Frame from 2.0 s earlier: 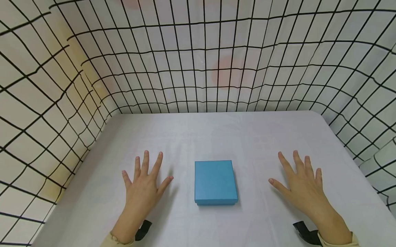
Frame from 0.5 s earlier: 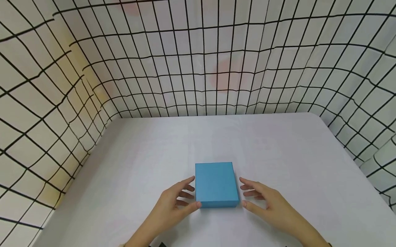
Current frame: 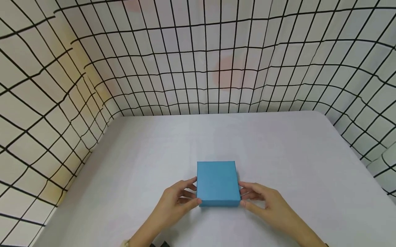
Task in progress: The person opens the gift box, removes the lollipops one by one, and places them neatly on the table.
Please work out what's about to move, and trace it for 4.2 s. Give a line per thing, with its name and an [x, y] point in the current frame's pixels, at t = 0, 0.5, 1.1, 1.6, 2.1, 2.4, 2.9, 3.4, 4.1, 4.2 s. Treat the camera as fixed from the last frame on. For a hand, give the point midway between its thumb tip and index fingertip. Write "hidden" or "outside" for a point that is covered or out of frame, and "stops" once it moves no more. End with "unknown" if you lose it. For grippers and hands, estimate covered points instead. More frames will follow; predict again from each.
blue square gift box lid: [218, 182] [218, 182] [218, 181] [218, 181] [218, 179] [218, 178] [213, 174] [196, 169] [170, 170] [168, 170]
left hand: [203, 188] [203, 188] [203, 188] [203, 186] [203, 185] [202, 184] [195, 181] [178, 175] [151, 175] [150, 175]
right hand: [242, 192] [241, 192] [241, 191] [241, 190] [242, 188] [242, 188] [238, 183] [222, 179] [200, 177] [198, 176]

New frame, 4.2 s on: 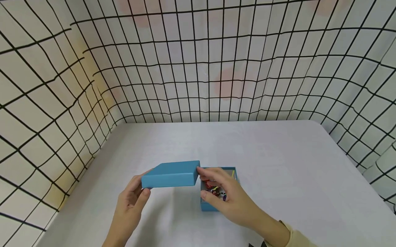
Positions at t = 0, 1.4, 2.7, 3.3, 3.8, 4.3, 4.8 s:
blue square gift box lid: [172, 174] [145, 178] [153, 186] stops
left hand: [155, 178] [133, 184] [139, 188] [140, 189] [140, 187] [169, 185] [199, 189]
right hand: [202, 179] [169, 193] [166, 198] [166, 199] [169, 205] [191, 218] [223, 182]

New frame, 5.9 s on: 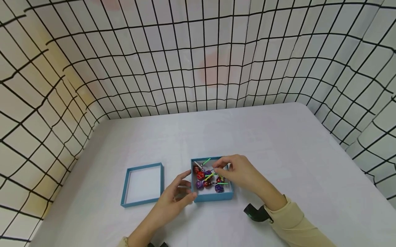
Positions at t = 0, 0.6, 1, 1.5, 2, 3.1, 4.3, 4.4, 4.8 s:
purple lollipop with yellow stick: [200, 184] [201, 184] [203, 183] [204, 181] [204, 173] [242, 158] [246, 158] stops
right hand: [216, 170] [215, 175] [215, 173] [216, 169] [220, 162] [261, 153] [265, 154] stops

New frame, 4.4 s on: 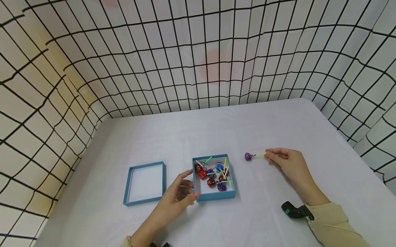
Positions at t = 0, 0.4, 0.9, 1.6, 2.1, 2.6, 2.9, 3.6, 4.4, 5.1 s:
right hand: [269, 152] [270, 152] [270, 152] [270, 152] [266, 150] [248, 155] [239, 158] [220, 156] [214, 159] [214, 160]

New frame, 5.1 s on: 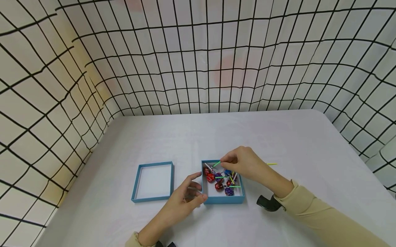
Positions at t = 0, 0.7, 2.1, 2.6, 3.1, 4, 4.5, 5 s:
red lollipop with green stick: [208, 171] [208, 172] [208, 170] [210, 166] [211, 164] [216, 159] [226, 157] [240, 159]
right hand: [223, 164] [220, 166] [221, 164] [225, 162] [228, 160] [235, 156] [247, 155] [262, 158]

